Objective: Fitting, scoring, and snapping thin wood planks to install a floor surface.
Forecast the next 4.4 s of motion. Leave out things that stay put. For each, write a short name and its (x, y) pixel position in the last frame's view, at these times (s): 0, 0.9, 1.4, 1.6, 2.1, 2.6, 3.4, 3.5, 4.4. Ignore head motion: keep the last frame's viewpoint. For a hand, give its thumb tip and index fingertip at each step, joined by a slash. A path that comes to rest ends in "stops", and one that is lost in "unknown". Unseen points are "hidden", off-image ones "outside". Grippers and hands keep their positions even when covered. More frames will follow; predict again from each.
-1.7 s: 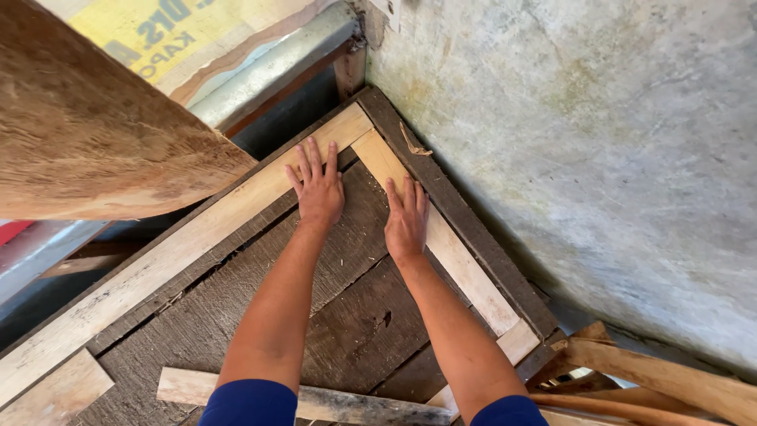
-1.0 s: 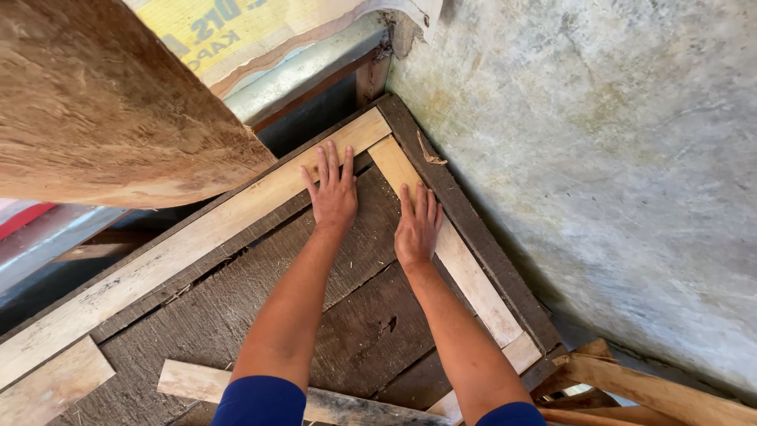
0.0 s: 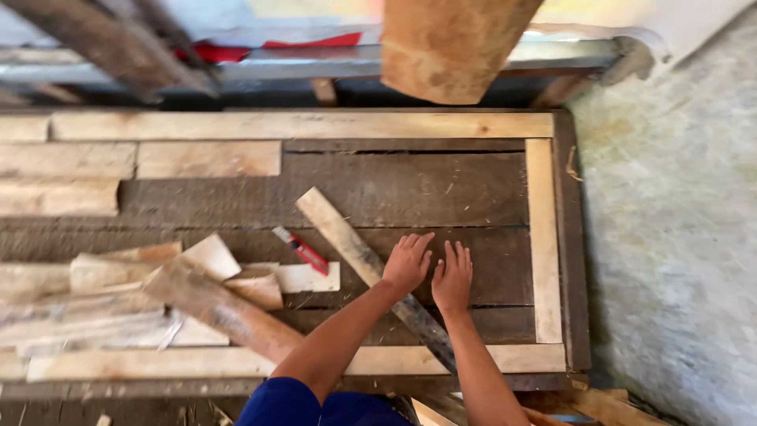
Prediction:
red utility knife: (304, 251) (312, 258) (315, 274) (283, 311) (287, 312) (332, 274) (250, 285) (219, 298) (126, 341)
long reddish-brown plank: (227, 311) (227, 311) (188, 380) (239, 368) (250, 338) (327, 309) (333, 307) stops
long plank with dark streaks: (83, 322) (83, 322) (83, 322) (83, 322) (83, 322) (88, 349) (111, 334) (109, 338) (117, 350)
left hand: (428, 254)/(431, 233) (261, 288)/(262, 277) (146, 314)/(141, 300) (160, 326)/(152, 311) (150, 316)/(154, 309) (169, 315)/(173, 303) (165, 324)/(158, 309) (143, 343)/(126, 320) (57, 400)/(46, 353)
right hand: (441, 261)/(448, 243) (306, 287)/(307, 258) (292, 291)/(305, 277) (252, 320)/(267, 309) (263, 329)/(272, 321) (316, 287)/(322, 281) (220, 295)/(225, 286) (183, 311)/(189, 301) (72, 381)/(91, 342)

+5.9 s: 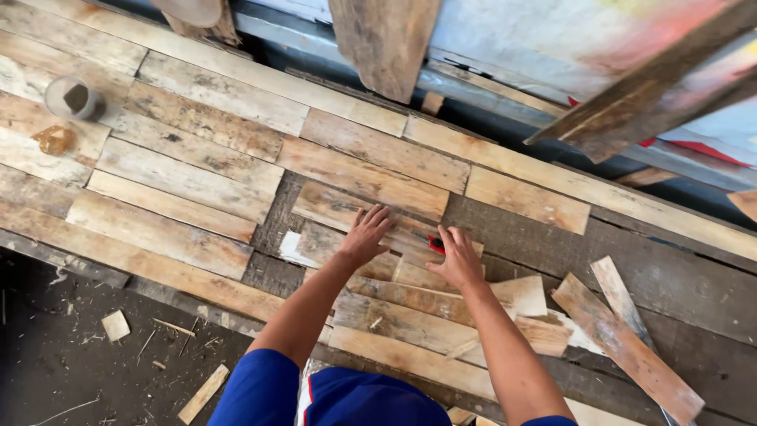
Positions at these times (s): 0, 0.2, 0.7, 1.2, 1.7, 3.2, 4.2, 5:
red utility knife: (436, 245) (426, 237) (421, 239) (418, 241) (417, 239) (415, 238) (440, 277) (445, 287)
long plank with dark streaks: (388, 226) (377, 215) (373, 216) (370, 214) (369, 211) (367, 205) (372, 214) (381, 232)
left hand: (387, 250)/(393, 219) (376, 242)/(380, 214) (373, 242)/(373, 217) (368, 241)/(365, 214) (367, 239)/(364, 213) (365, 239)/(362, 212) (365, 240)/(359, 213) (365, 237)/(360, 225)
right hand: (427, 268)/(440, 227) (419, 259)/(433, 219) (415, 259)/(427, 219) (411, 259)/(424, 221) (408, 260)/(424, 221) (408, 259)/(423, 220) (428, 311)/(446, 273) (438, 311)/(444, 281)

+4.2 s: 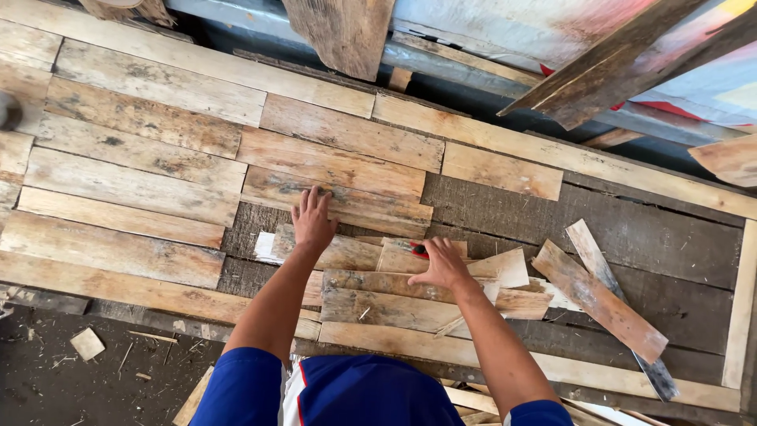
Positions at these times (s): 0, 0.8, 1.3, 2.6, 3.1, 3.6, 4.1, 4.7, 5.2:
red utility knife: (419, 250) (424, 259) (424, 255) (434, 250) (470, 233) (545, 221) (614, 217) (610, 216) (599, 217)
long plank with dark streaks: (337, 201) (336, 172) stops
bunch of thin wood planks: (396, 284) (403, 286) (409, 284) (421, 282) (454, 266) (526, 247) (587, 242) (581, 238) (598, 236)
left hand: (337, 220)/(328, 192) (336, 219)/(329, 206) (378, 306)/(384, 260) (384, 291)/(381, 280) (419, 274)/(417, 262) (513, 255)/(511, 242) (583, 244)/(585, 232) (576, 239)/(577, 224) (545, 240)/(543, 224)
right hand: (409, 285)/(424, 245) (420, 285)/(423, 254) (416, 279)/(428, 243) (419, 276)/(431, 243) (455, 261)/(464, 231) (536, 248)/(536, 212) (602, 243)/(598, 214) (606, 222)/(605, 200) (594, 217)/(598, 201)

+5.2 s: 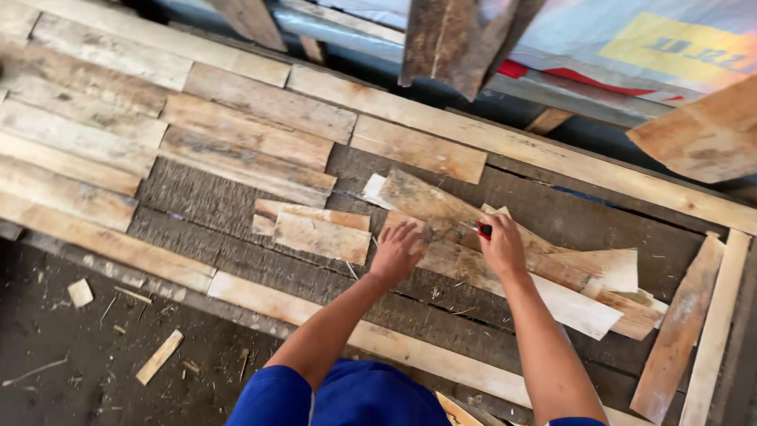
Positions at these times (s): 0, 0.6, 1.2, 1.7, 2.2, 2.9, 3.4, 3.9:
red utility knife: (484, 231) (361, 263) (370, 277) (351, 261) (360, 260) (327, 207) stops
bunch of thin wood planks: (515, 254) (493, 254) stops
short pale plank: (322, 238) (325, 251) (328, 277) (308, 268) (303, 269) (283, 241) (264, 239) (264, 239)
short orange-tan plank: (313, 214) (313, 214) (312, 244) (305, 239) (302, 239) (282, 212) (275, 214) (275, 214)
left hand: (423, 254)/(423, 236) (284, 261)/(272, 240) (265, 270)/(257, 251) (262, 270)/(255, 240) (264, 267)/(258, 240) (236, 207)/(224, 177) (218, 189)/(208, 157) (218, 189)/(205, 155)
right hand: (479, 231)/(482, 213) (353, 263)/(358, 248) (364, 282)/(373, 277) (345, 263)/(358, 254) (351, 259)/(360, 260) (316, 204)/(326, 200) stops

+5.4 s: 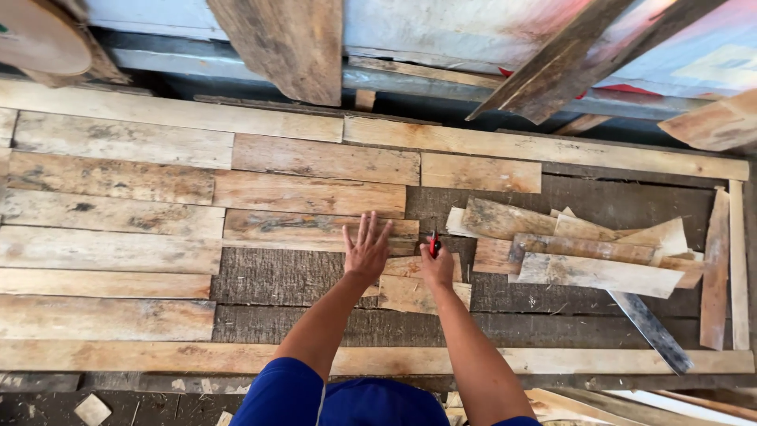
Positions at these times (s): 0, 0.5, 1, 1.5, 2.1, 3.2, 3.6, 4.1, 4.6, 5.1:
red utility knife: (434, 245) (438, 252) (425, 246) (414, 243) (413, 241) (414, 247) (412, 253) (412, 260) (411, 266) (412, 275)
right hand: (422, 244)/(429, 238) (423, 247)/(427, 249) (423, 256)/(434, 235) (412, 256)/(426, 229) (410, 257)/(423, 228) (410, 262)/(423, 234) (408, 270)/(422, 239) (409, 275)/(422, 247) (409, 282)/(422, 252) (411, 290)/(423, 261)

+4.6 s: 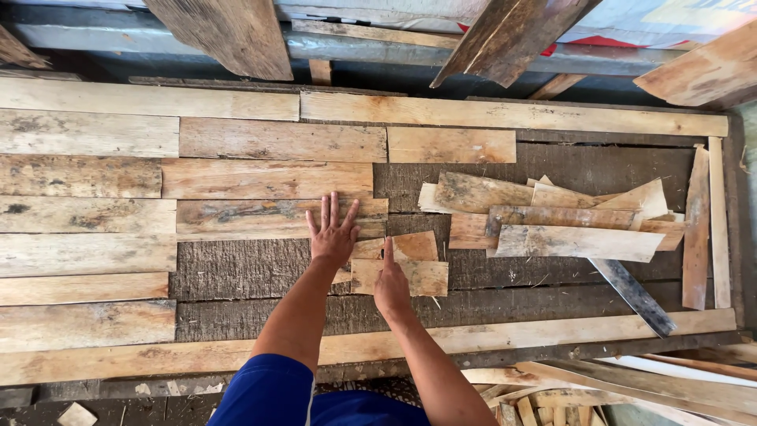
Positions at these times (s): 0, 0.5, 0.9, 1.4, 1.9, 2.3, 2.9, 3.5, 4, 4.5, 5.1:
red utility knife: (383, 252) (385, 261) (393, 232) (381, 220) (378, 217) (377, 216) (377, 220) (377, 217) (376, 217) (376, 216) (374, 225)
long plank with dark streaks: (282, 219) (281, 220) (278, 212) (279, 214) (276, 215) (274, 214) (275, 212) (274, 212) (273, 212) (272, 208) (270, 206)
right hand: (381, 268)/(393, 236) (384, 277)/(396, 246) (391, 248)/(403, 218) (381, 236)/(389, 206) (378, 232)/(386, 199) (376, 232)/(385, 200) (376, 236)/(384, 206) (378, 232)/(385, 202) (377, 231)/(384, 201) (374, 231)/(383, 199) (374, 241)/(380, 211)

